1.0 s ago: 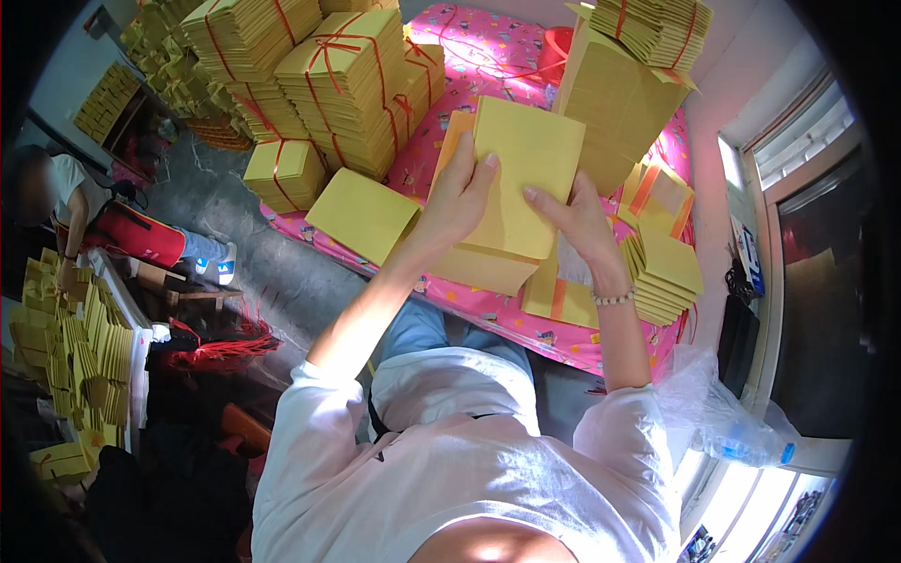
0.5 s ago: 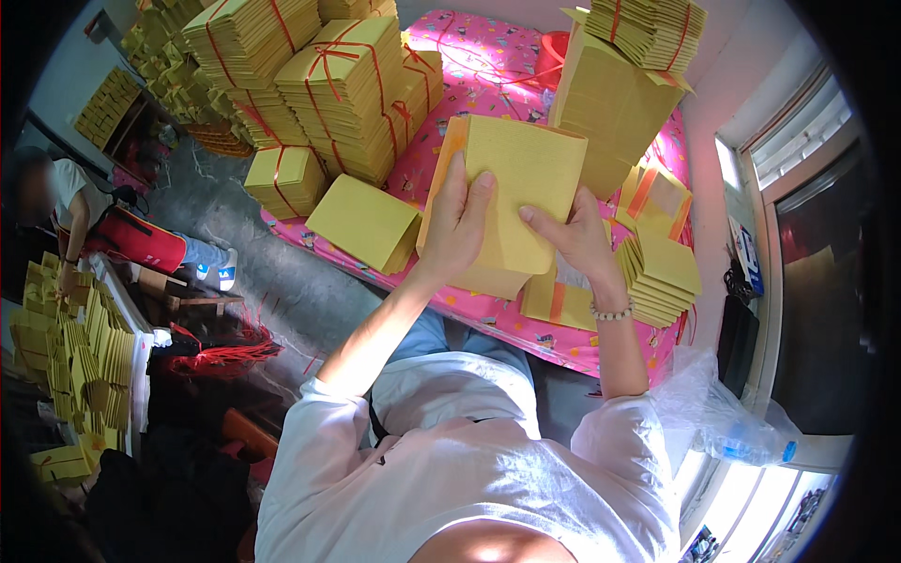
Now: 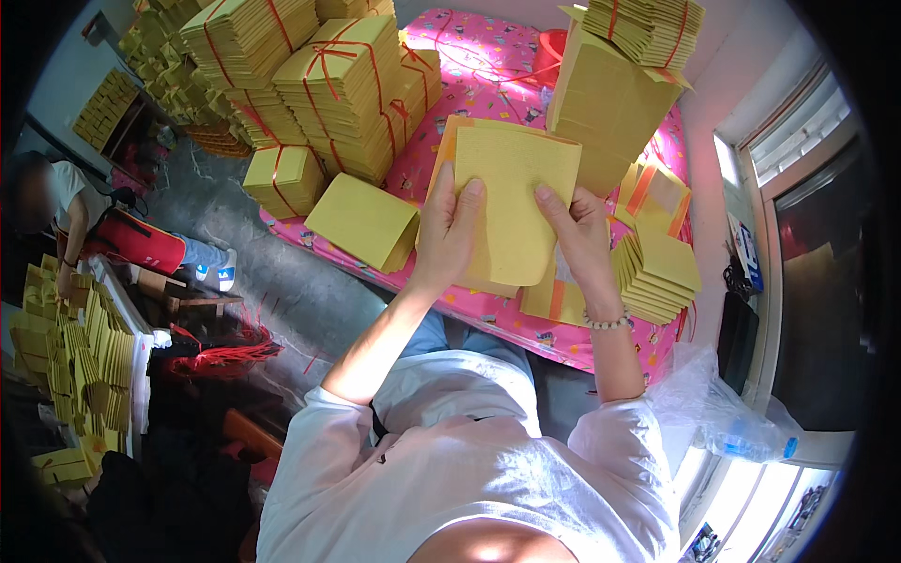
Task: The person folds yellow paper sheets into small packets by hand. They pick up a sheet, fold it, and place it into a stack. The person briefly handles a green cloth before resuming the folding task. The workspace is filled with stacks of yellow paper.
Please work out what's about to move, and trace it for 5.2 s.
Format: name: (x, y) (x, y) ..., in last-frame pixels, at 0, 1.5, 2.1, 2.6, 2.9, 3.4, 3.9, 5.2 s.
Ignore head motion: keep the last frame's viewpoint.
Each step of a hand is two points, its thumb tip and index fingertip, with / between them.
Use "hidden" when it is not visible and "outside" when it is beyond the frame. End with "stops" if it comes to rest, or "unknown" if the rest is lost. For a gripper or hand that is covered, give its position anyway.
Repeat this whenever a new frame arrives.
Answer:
yellow paper sheet: (512, 201) (406, 209) (301, 227) (335, 214) (350, 217) (358, 219) stops
yellow paper sheet with orange and gold print: hidden (482, 180) (482, 180) (482, 180) (482, 180) (482, 180) (482, 185) (505, 158)
left hand: (481, 178)/(487, 166) (381, 180)/(391, 165) (318, 221)/(319, 209) (340, 219)/(334, 210) (349, 224)/(342, 216) (349, 224)/(315, 226) (335, 232)/(303, 234) (458, 196)/(465, 173)
right hand: (544, 187)/(533, 182) (462, 220)/(466, 230) (378, 195)/(384, 186) (485, 203)/(488, 185) (512, 269)/(515, 233) (514, 255)/(516, 243) (515, 246)/(515, 240) (532, 208)/(566, 154)

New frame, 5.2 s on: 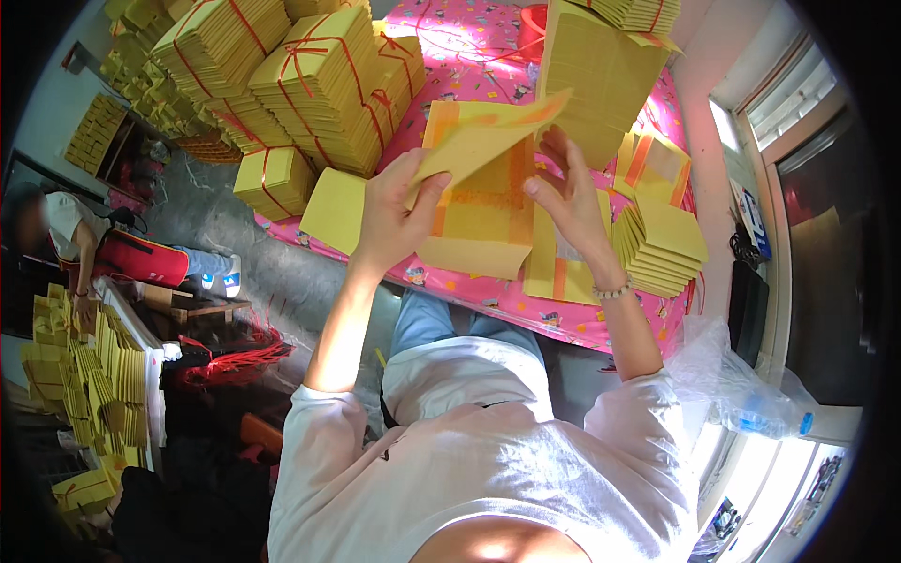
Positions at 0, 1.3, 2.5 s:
yellow paper sheet with orange and gold print: (486, 138) (501, 153) (502, 170)
left hand: (442, 182)/(447, 158) (474, 137)/(479, 125) (473, 156)/(481, 140)
right hand: (521, 187)/(553, 128) (518, 145)/(514, 137) (515, 174)/(523, 145)

